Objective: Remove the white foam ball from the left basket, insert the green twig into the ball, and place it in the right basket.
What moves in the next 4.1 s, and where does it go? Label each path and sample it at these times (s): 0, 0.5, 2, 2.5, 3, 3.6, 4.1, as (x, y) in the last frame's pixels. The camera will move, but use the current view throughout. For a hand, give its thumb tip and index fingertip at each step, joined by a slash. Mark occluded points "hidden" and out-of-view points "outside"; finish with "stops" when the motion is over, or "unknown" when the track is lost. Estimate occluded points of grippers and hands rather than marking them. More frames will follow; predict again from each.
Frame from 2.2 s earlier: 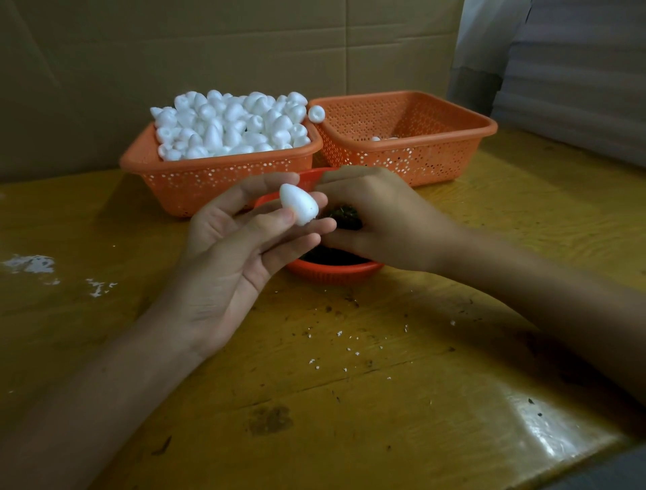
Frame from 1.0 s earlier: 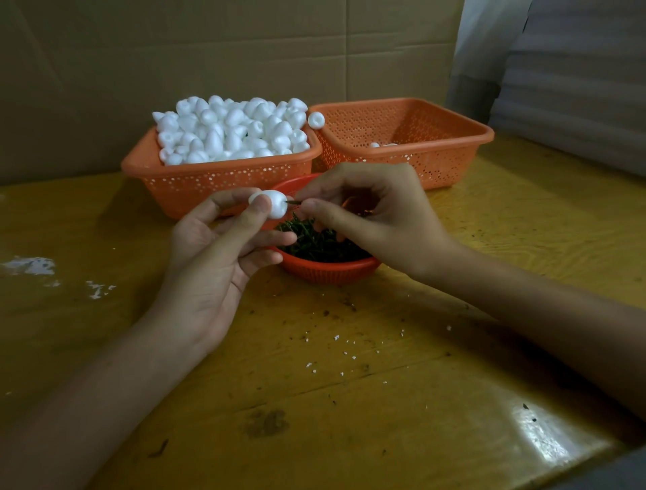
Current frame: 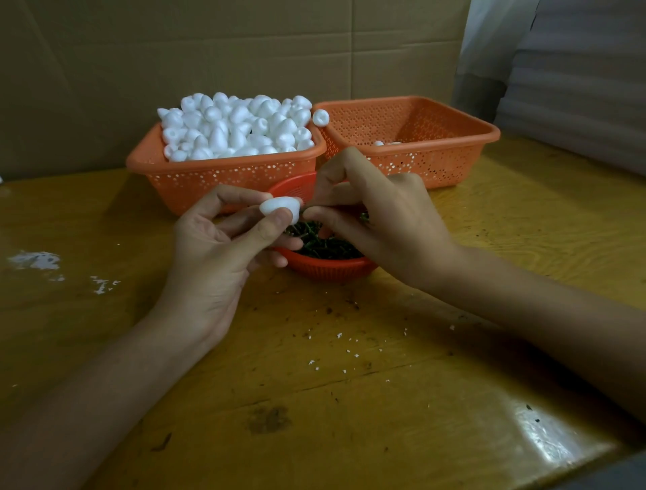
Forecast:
white foam ball: (281, 210) (283, 211) (294, 206) (294, 186) (393, 117) (414, 119) hidden
green twig: (304, 209) (305, 210) hidden hidden (408, 117) hidden hidden
left hand: (285, 215)/(268, 197) (285, 216)/(270, 198) (288, 217)/(289, 185) (282, 209)/(276, 165) (280, 215)/(296, 198) stops
right hand: (313, 205)/(329, 190) (307, 212)/(332, 193) (304, 229)/(312, 235) (310, 209)/(315, 213) (410, 117)/(414, 141) (422, 118)/(425, 138) (415, 124)/(424, 139)

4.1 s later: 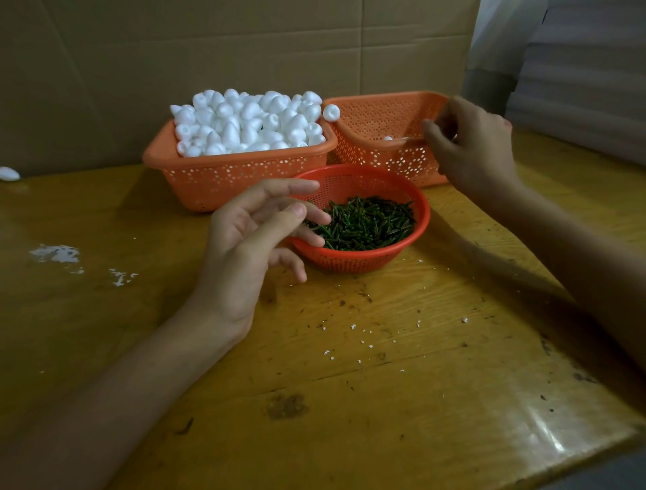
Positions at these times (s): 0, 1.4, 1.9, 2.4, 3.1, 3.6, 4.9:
white foam ball: hidden hidden hidden (233, 112) (294, 205) (294, 204) hidden
left hand: (299, 211)/(315, 190) (248, 119)/(252, 93) unknown
right hand: (427, 118)/(436, 133) (330, 235)/(314, 238) unknown

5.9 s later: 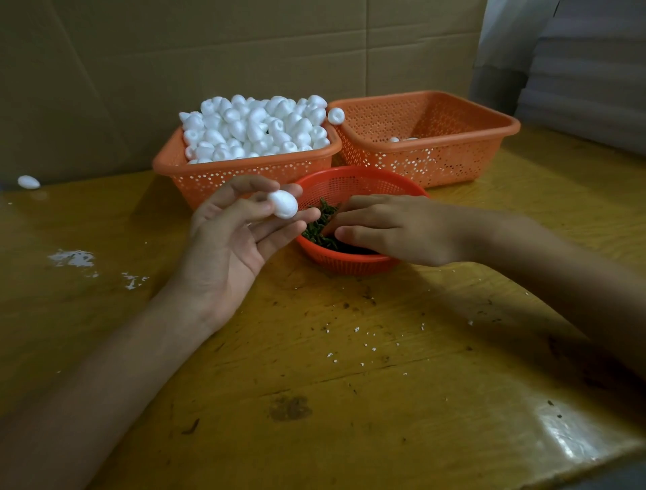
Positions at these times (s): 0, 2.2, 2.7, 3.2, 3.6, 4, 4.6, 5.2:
white foam ball: (283, 204) (298, 216) (300, 214) (302, 213) (304, 214) (305, 217) (306, 220) (306, 225)
left hand: (274, 206)/(277, 189) (301, 212)/(300, 192) unknown

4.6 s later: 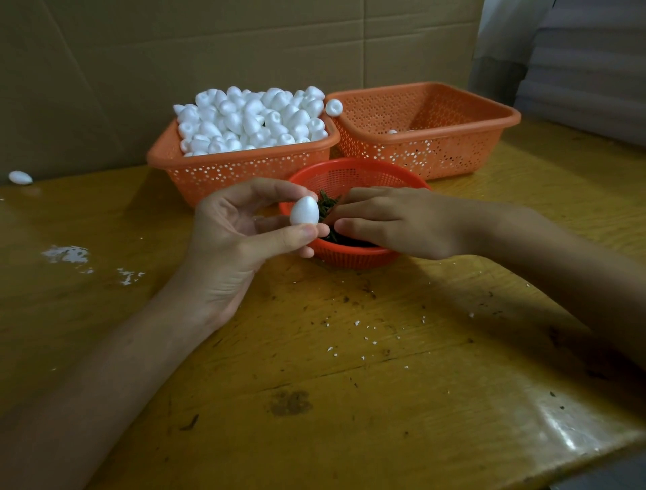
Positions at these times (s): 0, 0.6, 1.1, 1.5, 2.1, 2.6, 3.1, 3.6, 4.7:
white foam ball: (305, 212) (305, 218) (301, 216) (297, 213) (305, 219) (305, 211) (289, 197) (283, 185) (276, 186)
left hand: (326, 236)/(308, 199) (313, 243)/(300, 213) (306, 237)/(295, 206) (298, 231)/(293, 201) (306, 238)/(313, 207) (305, 224)/(318, 190) (284, 206)/(294, 181) (276, 181)/(276, 162) (266, 184)/(274, 165)
right hand: (340, 222)/(326, 225) (341, 222)/(326, 225) (347, 228)/(339, 227) (345, 227)/(338, 222) (344, 226)/(335, 223) (339, 225)/(337, 235) (341, 184)/(325, 191) (331, 188)/(350, 178) (333, 187)/(342, 180)

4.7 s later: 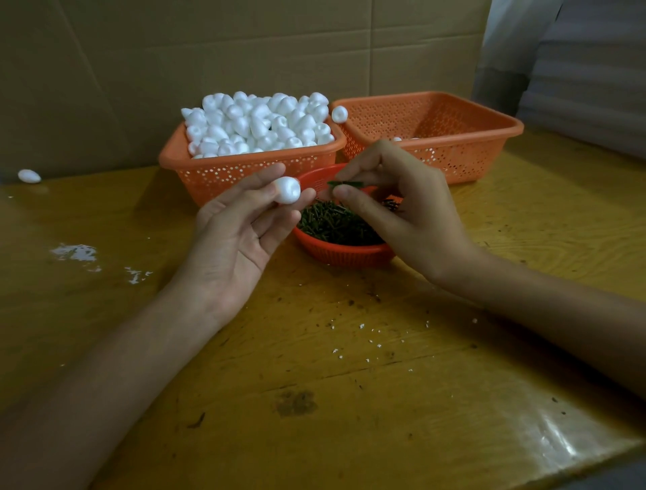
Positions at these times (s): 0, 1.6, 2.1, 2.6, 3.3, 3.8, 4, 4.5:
white foam ball: (286, 190) (300, 197) (302, 200) (304, 202) (312, 196) (312, 199) stops
green twig: (345, 184) (328, 194) (327, 203) (328, 205) (327, 213) (327, 216) (327, 217) hidden
left hand: (276, 188)/(284, 169) (296, 209)/(293, 180) unknown
right hand: (341, 192)/(350, 185) (341, 200)/(348, 193) (339, 204)/(343, 200) (336, 210)/(339, 206) (329, 222)/(335, 229) (327, 225)/(336, 233) stops

